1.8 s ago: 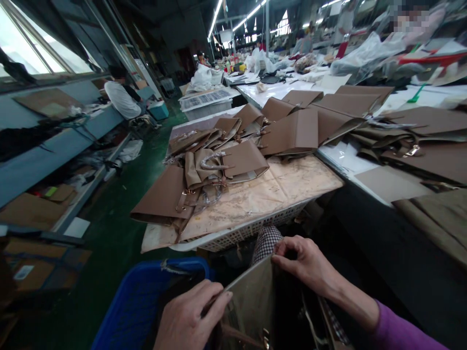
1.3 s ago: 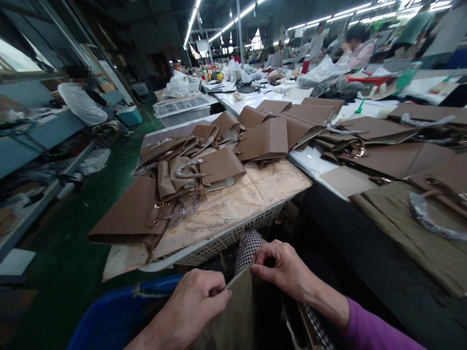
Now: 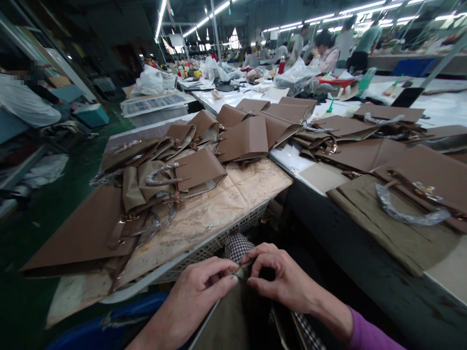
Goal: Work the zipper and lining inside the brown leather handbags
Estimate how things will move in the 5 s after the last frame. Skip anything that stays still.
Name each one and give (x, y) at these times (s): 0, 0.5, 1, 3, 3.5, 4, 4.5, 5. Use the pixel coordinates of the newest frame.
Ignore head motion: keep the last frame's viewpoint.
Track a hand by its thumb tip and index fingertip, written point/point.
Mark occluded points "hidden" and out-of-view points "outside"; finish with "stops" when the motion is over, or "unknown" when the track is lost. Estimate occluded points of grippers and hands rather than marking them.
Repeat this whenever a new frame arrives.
brown leather handbag with olive lining: (247, 317) (251, 322) (250, 322) (257, 293) (269, 311) (310, 307) (311, 296) (303, 304)
left hand: (235, 277)/(241, 277) (230, 272)/(233, 284) (227, 285)/(227, 301) (244, 270)/(237, 284) (223, 283)/(230, 272) (297, 268)/(298, 261) (298, 236)/(293, 242) (276, 223)/(273, 224)
right hand: (250, 285)/(256, 285) (258, 291)/(264, 291) (258, 289)/(264, 291) (270, 321)/(267, 251) unknown

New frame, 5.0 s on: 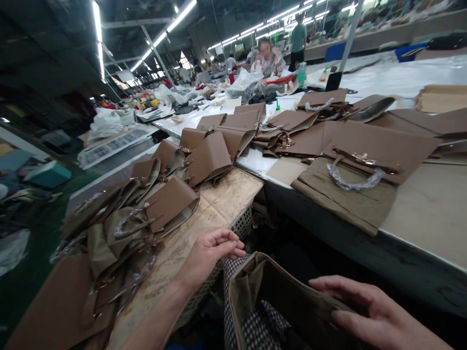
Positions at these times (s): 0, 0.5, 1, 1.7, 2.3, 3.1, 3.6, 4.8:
brown leather handbag with olive lining: (281, 311) (287, 316) (290, 312) (304, 308) (307, 303) (309, 309) (315, 312) (307, 317)
left hand: (239, 241)/(241, 241) (224, 259)/(216, 276) (274, 272)/(269, 276) (269, 263)/(264, 275) (266, 276)/(259, 286) (278, 290)/(298, 284) (307, 290)/(317, 303) (322, 306)/(316, 332)
right hand: (336, 312)/(311, 287) (335, 314)/(311, 290) (337, 321)/(310, 290) (349, 311)/(333, 309) (351, 311)/(336, 288) (328, 312)/(321, 297) (340, 308)/(326, 296) (321, 305)/(335, 311)

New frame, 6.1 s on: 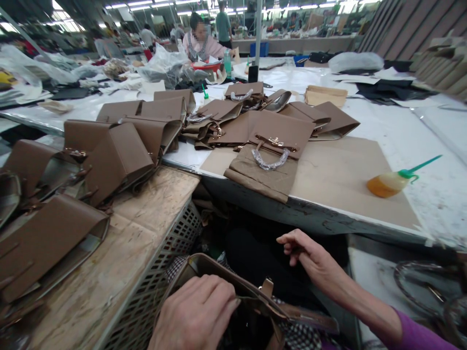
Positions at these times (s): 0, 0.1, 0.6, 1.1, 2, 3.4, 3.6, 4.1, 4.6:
brown leather handbag with olive lining: (241, 313) (242, 311) (240, 312) (238, 317) (242, 283) (236, 272) (236, 274) (231, 277) (215, 278)
left hand: (231, 301)/(233, 307) (230, 296)/(232, 302) (233, 300)/(236, 318) (227, 325)/(232, 341) (219, 262)/(221, 270) (227, 242)/(223, 249) (226, 244)/(222, 251) (222, 251)/(218, 257) (207, 260)/(204, 263)
right hand: (294, 251)/(280, 246) (297, 263)/(280, 252) (270, 310)/(259, 299) (276, 308)/(279, 317) (262, 275)/(250, 264) (257, 251)/(255, 255) (253, 255)/(250, 260) (248, 259)/(248, 271) (233, 262)/(238, 273)

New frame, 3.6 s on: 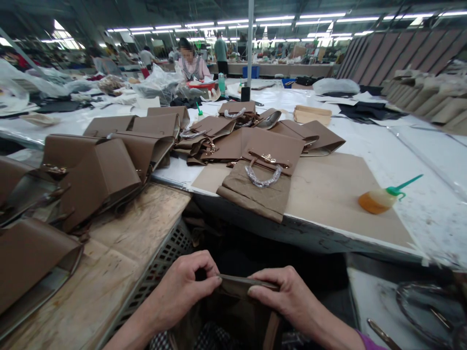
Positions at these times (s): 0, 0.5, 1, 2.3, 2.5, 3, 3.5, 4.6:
brown leather handbag with olive lining: (230, 317) (224, 322) (204, 325) (181, 337) (185, 333) (188, 330) (193, 330) outside
left hand: (219, 278)/(213, 288) (214, 287)/(209, 295) (196, 300)/(192, 306) (182, 302)/(183, 295) (181, 299)/(187, 300) (181, 295)/(188, 299) (179, 293)/(179, 307) outside
right hand: (249, 291)/(246, 297) (243, 296)/(244, 312) (225, 302)/(232, 316) (202, 301)/(190, 300) (202, 299)/(191, 303) (202, 297)/(193, 301) (204, 301)/(191, 308) (162, 347)/outside

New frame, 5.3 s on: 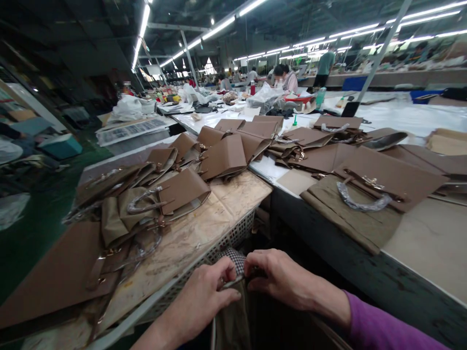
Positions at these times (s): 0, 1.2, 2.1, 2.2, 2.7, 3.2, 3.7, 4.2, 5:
brown leather handbag with olive lining: (266, 319) (267, 311) (263, 308) (263, 307) (264, 306) (267, 318) (240, 328) (241, 308) (246, 306)
left hand: (234, 298)/(232, 287) (242, 280)/(233, 276) (233, 285)/(236, 291) (234, 281)/(236, 291) (240, 281)/(237, 281) (237, 293)/(242, 282) (209, 335)/(215, 302) (219, 286)/(217, 279) (221, 279)/(223, 285)
right hand: (254, 291)/(249, 282) (250, 280)/(251, 271) (254, 278)/(246, 282) (254, 278)/(247, 281) (252, 278)/(246, 277) (252, 280)/(245, 286) (228, 304)/(215, 296) (231, 273)/(228, 269) (237, 271)/(231, 270)

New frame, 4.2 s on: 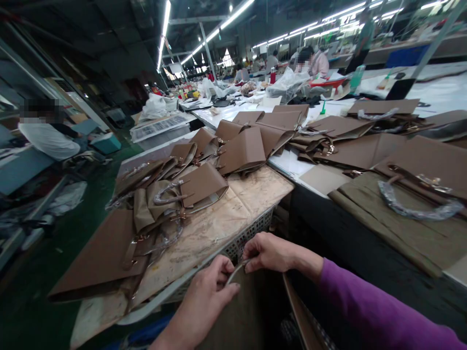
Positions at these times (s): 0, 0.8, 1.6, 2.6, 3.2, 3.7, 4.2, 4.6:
brown leather handbag with olive lining: (259, 311) (264, 310) (264, 312) (268, 314) (265, 318) (264, 321) (270, 316) (271, 316)
left hand: (236, 284)/(234, 277) (238, 278)/(240, 284) (243, 283)/(234, 282) (234, 277)/(237, 285) (230, 279)/(234, 286) (233, 283)/(235, 284) (237, 283)/(241, 287) (235, 278)/(238, 280)
right hand: (249, 272)/(246, 268) (255, 271)/(249, 270) (253, 273)/(254, 273) (258, 275)/(249, 272) (255, 274)/(248, 272) (253, 272)/(247, 270) (257, 270)/(249, 265) (256, 270)/(250, 265)

